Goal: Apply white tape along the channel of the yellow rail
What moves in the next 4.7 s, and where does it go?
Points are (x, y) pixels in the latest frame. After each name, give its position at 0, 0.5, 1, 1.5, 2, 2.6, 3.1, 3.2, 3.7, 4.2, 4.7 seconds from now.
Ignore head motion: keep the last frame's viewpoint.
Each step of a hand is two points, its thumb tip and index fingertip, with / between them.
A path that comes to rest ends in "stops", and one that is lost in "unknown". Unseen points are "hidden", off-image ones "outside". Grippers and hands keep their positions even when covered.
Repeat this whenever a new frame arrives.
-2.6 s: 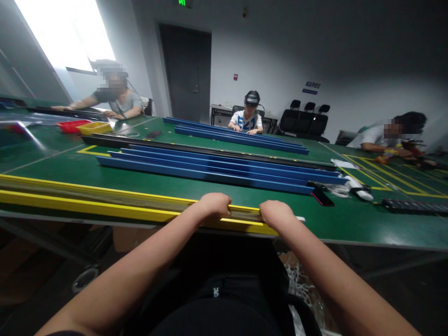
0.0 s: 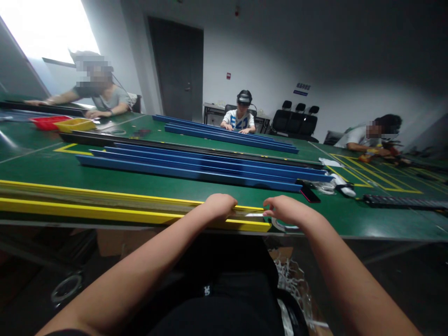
long yellow channel rail: (134, 209) (125, 206) (124, 206) (126, 207) (128, 207) (131, 208) (130, 206) (129, 207) (125, 206) (124, 206) (119, 206)
white tape roll: (283, 224) (277, 222) (276, 212) (277, 211) (277, 211) (277, 210) (275, 213) (275, 213) (282, 210) (282, 212) (288, 217)
left hand: (234, 214)/(232, 211) (225, 213)/(222, 209) (225, 214)/(222, 209) (230, 214)/(228, 210) (243, 216)/(240, 211) (255, 217)/(250, 212) stops
right hand: (264, 214)/(264, 208) (259, 217)/(264, 213) (259, 217)/(262, 214) (259, 217)/(261, 214) (259, 217)/(261, 214) (260, 217)/(259, 214) (262, 222)/(255, 220) (262, 222)/(256, 222) (273, 215)/(270, 204) (273, 211)/(274, 195) (275, 209)/(277, 203)

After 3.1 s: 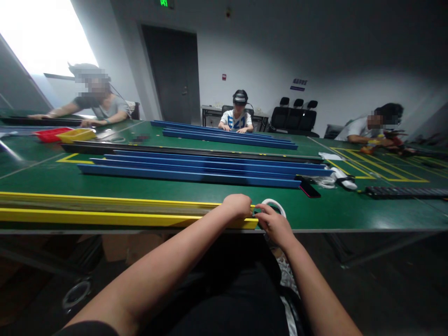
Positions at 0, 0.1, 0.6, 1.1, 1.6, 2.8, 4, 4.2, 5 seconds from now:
long yellow channel rail: (129, 211) (128, 211) (124, 210) (123, 211) (118, 211) (117, 210) (104, 213) (107, 213) (116, 212)
white tape roll: (273, 210) (273, 210) (280, 207) (280, 209) (286, 214) (252, 192) stops
left hand: (252, 214)/(248, 210) (251, 214)/(248, 210) (252, 215)/(248, 210) (253, 216)/(248, 210) (253, 216)/(248, 210) (256, 213)/(255, 207) (205, 227)/(203, 224) (197, 228)/(195, 224) (203, 238)/(207, 236)
right hand: (260, 219)/(253, 219) (260, 220)/(254, 220) (271, 212)/(267, 201) (270, 209)/(271, 193) (273, 207)/(275, 200) (252, 201)/(248, 197) (230, 227)/(231, 225) (235, 227)/(237, 226) (255, 227)/(255, 206)

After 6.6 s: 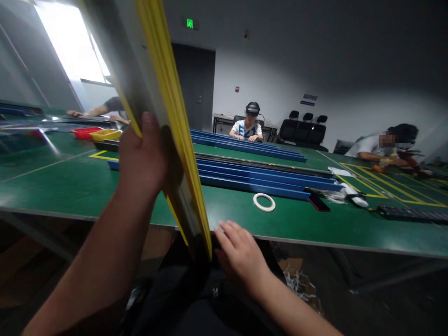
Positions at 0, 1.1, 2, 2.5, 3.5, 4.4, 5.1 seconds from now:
long yellow channel rail: hidden (265, 217) (292, 224) (296, 224) (307, 224) (307, 221) (330, 222)
white tape roll: (264, 202) (264, 202) (264, 202) (264, 202) (263, 200) (268, 194) (286, 196)
right hand: (222, 251)/(215, 230) (280, 223)/(283, 206) (301, 234)/(304, 215) (319, 224)/(316, 217) (270, 209)/(265, 205) (265, 203)/(266, 202) (286, 206)/(285, 204)

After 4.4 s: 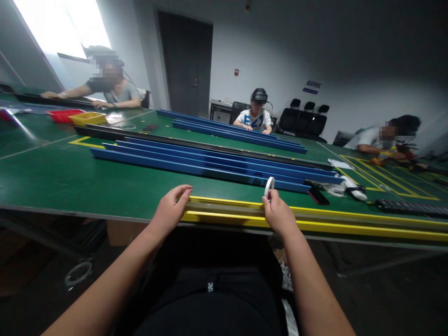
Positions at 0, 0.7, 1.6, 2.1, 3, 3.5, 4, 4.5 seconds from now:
long yellow channel rail: (315, 222) (339, 222) (331, 222) stops
white tape roll: (270, 189) (289, 191) (259, 203) (255, 202) (273, 209) (275, 209) hidden hidden
left hand: (188, 191)/(191, 189) (218, 192)/(219, 194) (244, 203)/(248, 193) (240, 203)/(238, 202) (216, 196)/(214, 197) (213, 207)/(210, 209) stops
right hand: (265, 198)/(266, 197) (287, 201)/(286, 199) (264, 219)/(259, 216) (260, 220)/(256, 221) (263, 202)/(258, 193) (258, 209)/(268, 203) (256, 211)/(267, 207) (257, 211)/(266, 207)

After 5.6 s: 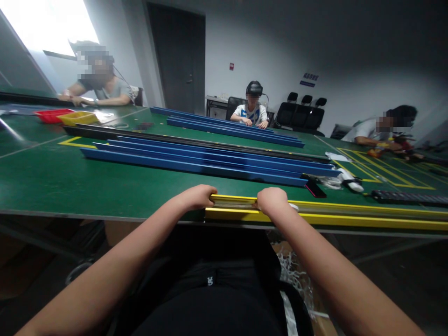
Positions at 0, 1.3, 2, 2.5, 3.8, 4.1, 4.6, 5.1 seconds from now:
long yellow channel rail: (328, 214) (332, 215) (331, 215) (330, 215) (322, 215) (310, 217) (305, 215) (305, 216)
left hand: (212, 204)/(215, 201) (227, 206)/(228, 203) (237, 206)/(236, 202) (242, 207)/(240, 203) (234, 206)/(232, 204) (214, 206)/(212, 202) stops
right hand: (255, 207)/(263, 202) (258, 206)/(263, 202) (258, 207)/(262, 202) (258, 207)/(262, 202) (245, 204)/(249, 204) (242, 206)/(240, 198) (261, 207)/(274, 204) (261, 208)/(270, 204)

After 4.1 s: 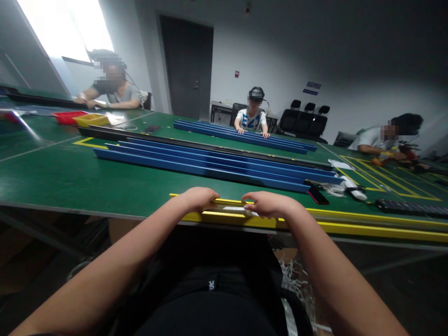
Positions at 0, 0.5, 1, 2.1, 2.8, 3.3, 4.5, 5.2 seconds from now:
left hand: (217, 208)/(215, 205) (215, 207)/(214, 204) (215, 208)/(214, 204) (217, 209)/(217, 206) (227, 209)/(223, 206) (232, 210)/(228, 205) (245, 210)/(241, 206) (252, 212)/(249, 207)
right hand: (245, 209)/(243, 202) (263, 211)/(276, 209) (264, 212)/(272, 209) (263, 214)/(269, 208) (267, 210)/(269, 208) stops

